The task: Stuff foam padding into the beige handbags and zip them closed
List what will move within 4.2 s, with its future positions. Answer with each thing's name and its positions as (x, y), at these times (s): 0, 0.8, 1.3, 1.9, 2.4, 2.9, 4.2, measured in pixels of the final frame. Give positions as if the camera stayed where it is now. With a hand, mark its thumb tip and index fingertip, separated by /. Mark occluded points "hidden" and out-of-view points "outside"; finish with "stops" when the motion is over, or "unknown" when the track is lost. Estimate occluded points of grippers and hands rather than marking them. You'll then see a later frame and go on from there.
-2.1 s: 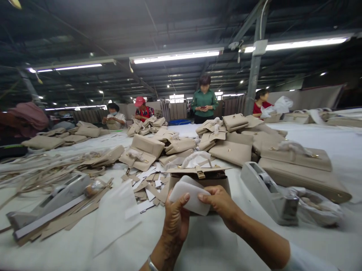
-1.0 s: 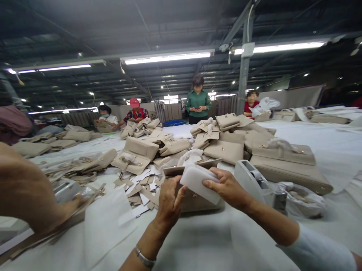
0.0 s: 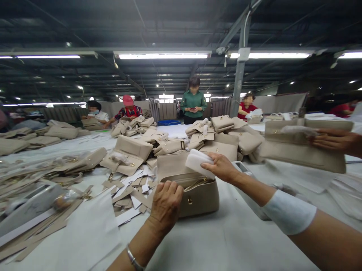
white folded foam padding: (200, 163) (206, 168) (201, 168) (188, 182) (197, 187) (186, 186) hidden
beige handbag with gold clasp: (189, 191) (193, 193) (190, 196) (187, 198) (188, 201) (186, 202) (188, 209)
left hand: (178, 191)/(180, 196) (176, 189)/(175, 188) (176, 198)/(182, 186) (173, 195)/(174, 193) (173, 196)/(175, 193) (175, 201)/(173, 196) (176, 204)/(173, 204)
right hand: (203, 165)/(203, 163) (209, 170)/(213, 171) (206, 172)/(209, 170) (200, 186)/(193, 184) (191, 190)/(187, 189) (192, 201)/(185, 174) unknown

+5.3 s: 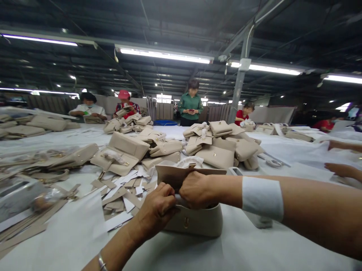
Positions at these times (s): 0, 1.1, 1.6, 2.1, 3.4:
left hand: (178, 206)/(175, 209) (175, 201)/(170, 201) (171, 201)/(170, 199) (172, 203)/(171, 203) (203, 192)/(202, 195)
right hand: (187, 202)/(190, 202) (188, 200)/(191, 203) (188, 202)/(187, 201) (185, 201)/(185, 200) (214, 215)/(210, 195)

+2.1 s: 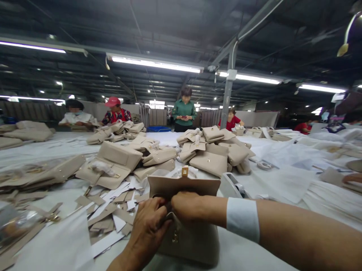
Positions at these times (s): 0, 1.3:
left hand: (166, 217)/(165, 217) (199, 203)/(197, 206)
right hand: (180, 214)/(180, 213) (210, 227)/(205, 206)

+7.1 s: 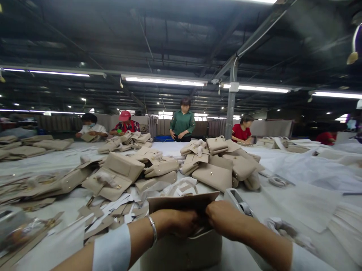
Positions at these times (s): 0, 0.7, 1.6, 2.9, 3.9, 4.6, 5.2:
beige handbag with gold clasp: (182, 242) (184, 243) (184, 238) (185, 241) (184, 235) (183, 239) (184, 244)
left hand: (195, 230)/(199, 236) (204, 223)/(198, 231) (202, 218)/(201, 206) (200, 223)/(199, 220) (179, 221)/(178, 221) (191, 218)/(191, 214) (191, 235)/(196, 226)
right hand: (213, 218)/(212, 223) (212, 225)/(214, 221) (213, 219)/(214, 219) (215, 223)/(216, 225) (209, 217)/(208, 217) (209, 212)/(211, 217) (212, 216)/(212, 217)

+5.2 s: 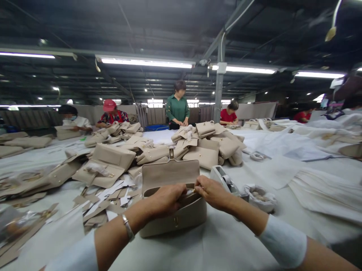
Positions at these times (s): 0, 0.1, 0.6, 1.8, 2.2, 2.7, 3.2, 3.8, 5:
beige handbag with gold clasp: (174, 211) (174, 211) (177, 210) (176, 212) (170, 215) (163, 215) (157, 209) (163, 204) (161, 203)
left hand: (180, 204)/(184, 197) (179, 202)/(183, 198) (197, 195)/(195, 191) unknown
right hand: (198, 188)/(198, 188) (198, 188)/(198, 188) (199, 187)/(200, 189) (199, 199)/(204, 200) (200, 201)/(205, 204) (182, 195)/(182, 196) (159, 203)/(158, 194) (188, 189)/(197, 169) (182, 196)/(183, 190)

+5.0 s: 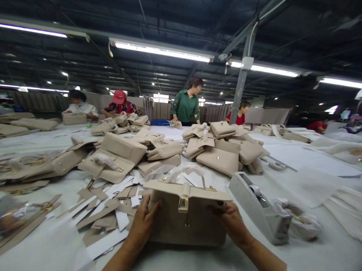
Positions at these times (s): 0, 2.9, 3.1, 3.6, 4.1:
beige handbag with gold clasp: (187, 218) (238, 146) stops
beige handbag with gold clasp: (164, 151) (164, 151) (164, 151) (160, 145) (187, 172)
left hand: (160, 201)/(158, 197) (159, 207)/(158, 212) (158, 209)/(158, 213) (156, 215)/(158, 212) (152, 194)/(140, 183)

